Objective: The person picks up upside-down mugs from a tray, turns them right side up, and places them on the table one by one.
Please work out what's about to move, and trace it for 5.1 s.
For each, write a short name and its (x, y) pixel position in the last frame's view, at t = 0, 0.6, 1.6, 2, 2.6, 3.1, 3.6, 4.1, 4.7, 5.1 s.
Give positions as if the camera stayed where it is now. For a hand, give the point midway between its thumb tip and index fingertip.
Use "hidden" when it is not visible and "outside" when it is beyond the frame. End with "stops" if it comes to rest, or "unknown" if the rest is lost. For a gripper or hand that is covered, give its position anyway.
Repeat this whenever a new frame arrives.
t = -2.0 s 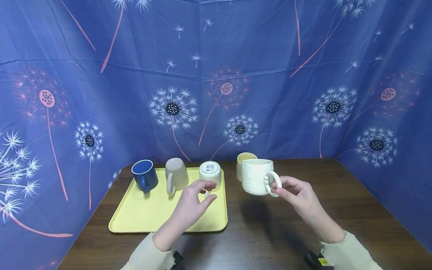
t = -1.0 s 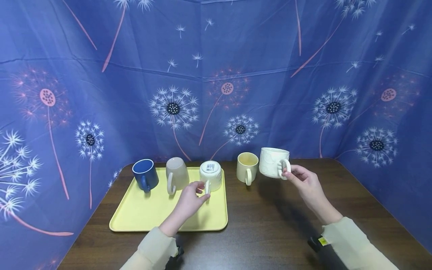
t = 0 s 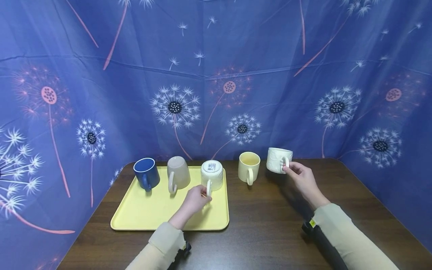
left hand: (213, 198) (213, 198) (211, 199) (213, 199) (213, 198) (212, 197) (212, 197) (213, 194) (213, 190) (211, 190)
right hand: (289, 168) (285, 169) (288, 184) (288, 188) (288, 191) (289, 189) (293, 184) (291, 181) (282, 181) (277, 184)

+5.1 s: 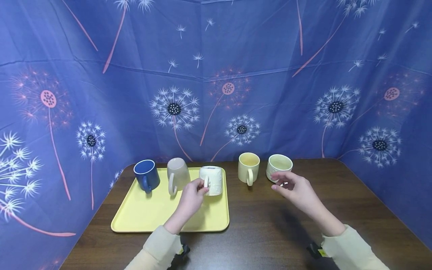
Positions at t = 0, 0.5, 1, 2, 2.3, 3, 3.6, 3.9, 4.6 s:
white embossed mug: (211, 181) (213, 186) (215, 189) (224, 201) (228, 205) (237, 217) (240, 222) stops
left hand: (211, 191) (211, 193) (213, 194) (221, 203) (225, 207) (235, 216) (239, 218) (239, 217) (243, 215)
right hand: (277, 184) (271, 185) (266, 187) (251, 192) (245, 196) (238, 203) (239, 206) stops

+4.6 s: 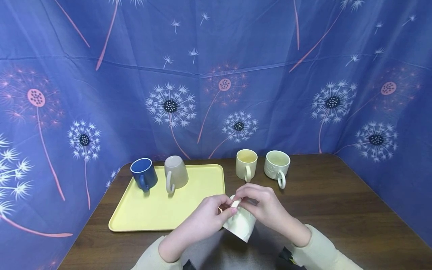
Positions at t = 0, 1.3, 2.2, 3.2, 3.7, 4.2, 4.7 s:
white embossed mug: (240, 221) (243, 217) (238, 215) (230, 218) stops
left hand: (241, 213) (236, 203) (234, 199) (238, 200) (238, 202) stops
right hand: (240, 203) (248, 196) (249, 196) (248, 208) (244, 214) (242, 217) (244, 218)

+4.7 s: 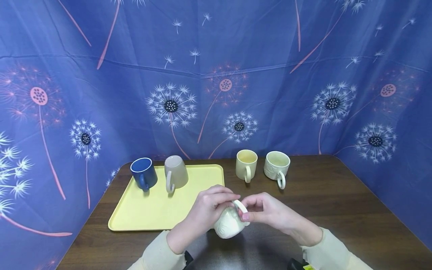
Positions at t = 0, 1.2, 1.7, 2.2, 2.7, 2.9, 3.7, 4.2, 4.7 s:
white embossed mug: (229, 220) (235, 196) (245, 182) (258, 171) (277, 160) (285, 156) (306, 149) (310, 151) (310, 154)
left hand: (242, 203) (225, 189) (215, 186) (202, 185) (189, 183) (186, 182) (176, 178) (174, 180) (173, 182)
right hand: (245, 219) (257, 211) (268, 199) (279, 192) (295, 181) (301, 177) (319, 168) stops

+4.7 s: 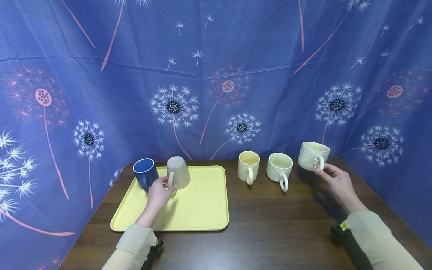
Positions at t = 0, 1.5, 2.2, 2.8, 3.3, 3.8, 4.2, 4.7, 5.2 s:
white embossed mug: (313, 156) (311, 163) (313, 165) stops
taupe mug: (178, 173) (178, 173) (179, 174) (179, 175) (178, 177) (178, 178) (178, 179) (180, 181) (183, 185)
left hand: (174, 184) (174, 194) (176, 195) (176, 195) (175, 196) (177, 193) (179, 192) (181, 191) (182, 192)
right hand: (322, 170) (320, 182) (320, 187) (323, 185) (326, 183) (323, 177) (315, 175) (306, 175) (297, 177)

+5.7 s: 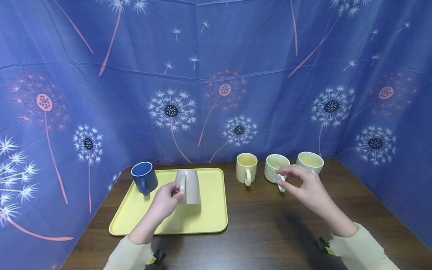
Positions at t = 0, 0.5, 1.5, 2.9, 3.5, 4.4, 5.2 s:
taupe mug: (188, 187) (194, 190) (211, 202) (229, 223) (233, 229) (238, 225) (242, 218)
left hand: (185, 195) (190, 198) (205, 208) (224, 222) (227, 225) (232, 219) (236, 211)
right hand: (284, 179) (277, 180) (252, 196) (236, 208) (237, 214) (243, 211) (250, 208)

